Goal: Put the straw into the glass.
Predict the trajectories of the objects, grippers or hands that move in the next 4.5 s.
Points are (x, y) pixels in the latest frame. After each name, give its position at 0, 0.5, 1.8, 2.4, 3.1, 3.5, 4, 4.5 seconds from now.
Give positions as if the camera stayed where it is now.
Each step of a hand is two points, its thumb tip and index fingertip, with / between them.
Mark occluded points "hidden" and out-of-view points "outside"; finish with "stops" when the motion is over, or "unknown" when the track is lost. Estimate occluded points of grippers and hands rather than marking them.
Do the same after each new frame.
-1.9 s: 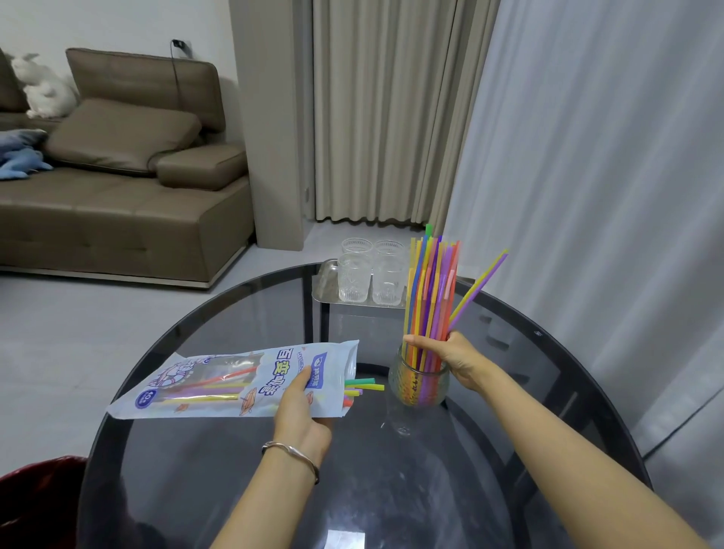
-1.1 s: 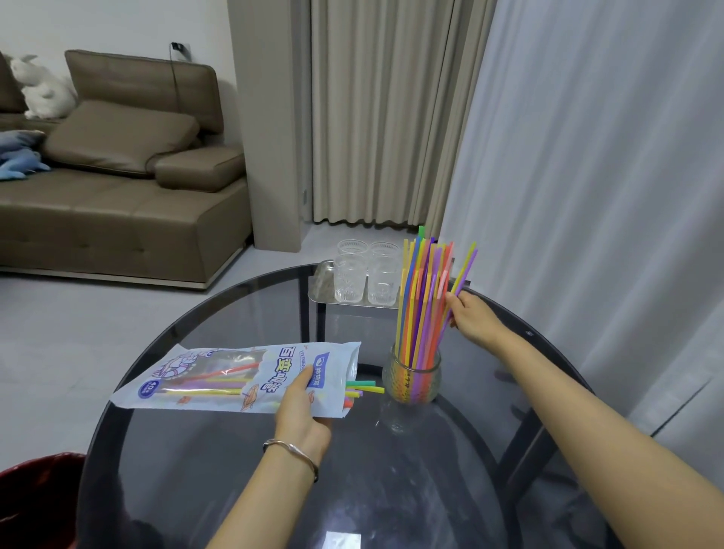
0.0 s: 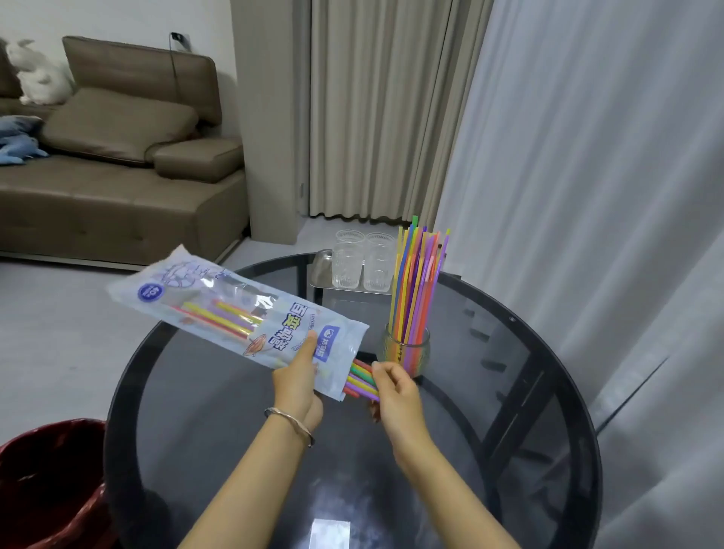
light blue plastic straw wrapper: (243, 319) (256, 348) (258, 338) (241, 342) (232, 342) (232, 343) (236, 332) (243, 328)
bunch of orange, green and purple straws: (360, 377) (385, 352) (421, 289) hidden hidden hidden hidden hidden
bunch of yellow and purple straws: hidden hidden (366, 357) (359, 358) (360, 347) (394, 350) (476, 300) (426, 291)
left hand: (316, 332)/(315, 332) (323, 335)/(321, 332) (322, 328)/(317, 328) (309, 328)/(305, 327) (301, 329)/(298, 328) (303, 331)/(300, 327) (307, 320)/(303, 318) (308, 318)/(303, 316)
right hand: (374, 362)/(364, 373) (399, 337)/(396, 340) (397, 279)/(403, 277) (428, 318)/(413, 329) (415, 334)/(411, 344) (427, 330)/(410, 344) (478, 282)/(460, 301) (414, 275)/(415, 283)

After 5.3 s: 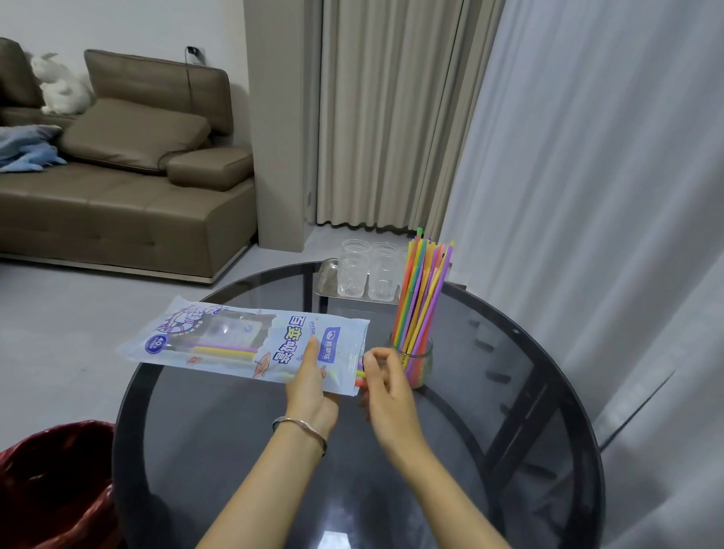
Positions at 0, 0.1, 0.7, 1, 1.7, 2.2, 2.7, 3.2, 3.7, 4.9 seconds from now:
light blue plastic straw wrapper: (250, 344) (253, 337) (245, 317) (248, 351) (266, 357) (277, 365) (276, 342) (287, 346) (287, 341) (253, 288)
bunch of red, yellow, pink and purple straws: (360, 378) (363, 377) (369, 375) (376, 364) (423, 368) (448, 370) (524, 303) (431, 303) (426, 304) hidden
left hand: (318, 334)/(318, 329) (320, 329)/(323, 327) (327, 327)/(328, 326) (317, 338)/(315, 337) (332, 347)/(330, 342) (326, 355)/(335, 351) (324, 333)/(330, 333) (332, 334)/(333, 333) (332, 331)/(334, 332) (312, 321)/(309, 318)
right hand: (364, 355)/(359, 364) (369, 359)/(356, 365) (387, 360)/(379, 373) (399, 346)/(397, 355) (405, 344)/(386, 364) (406, 341)/(384, 371) (499, 285)/(482, 306) (413, 282)/(416, 279) (419, 281)/(440, 270) (366, 365)/(352, 372)

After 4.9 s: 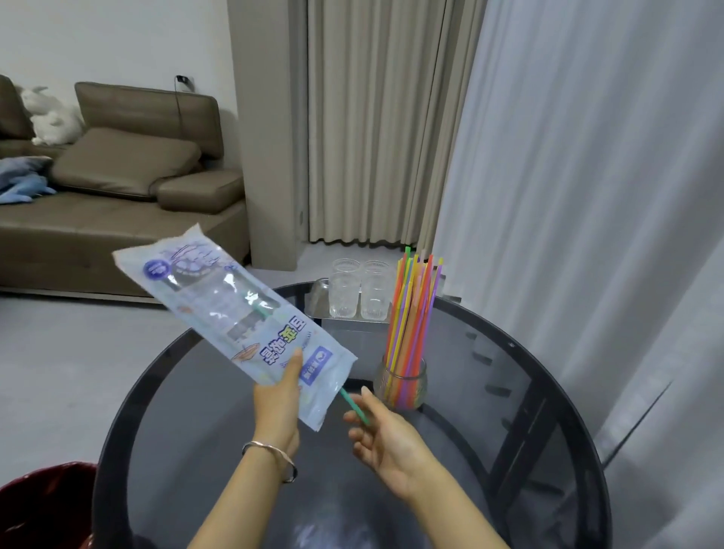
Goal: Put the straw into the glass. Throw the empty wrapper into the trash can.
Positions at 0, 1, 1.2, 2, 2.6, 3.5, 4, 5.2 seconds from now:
light blue plastic straw wrapper: (238, 317) (257, 360) (259, 358) (288, 341) (300, 326) (320, 367) (293, 430) (10, 475)
teal green straw: (345, 396) (459, 309) (428, 318) (418, 323) stops
left hand: (300, 348)/(297, 345) (320, 354)/(316, 346) (320, 352)/(313, 344) (326, 351)/(341, 346) (344, 418)/(344, 414) (311, 396)/(325, 399) (272, 449)/(284, 420) outside
right hand: (357, 391)/(344, 400) (482, 275)/(468, 287) (432, 279)/(428, 300) (394, 355)/(377, 372) (370, 383)/(361, 391) (340, 406)/(334, 412) (313, 443)/(315, 381) (80, 431)/(79, 408)

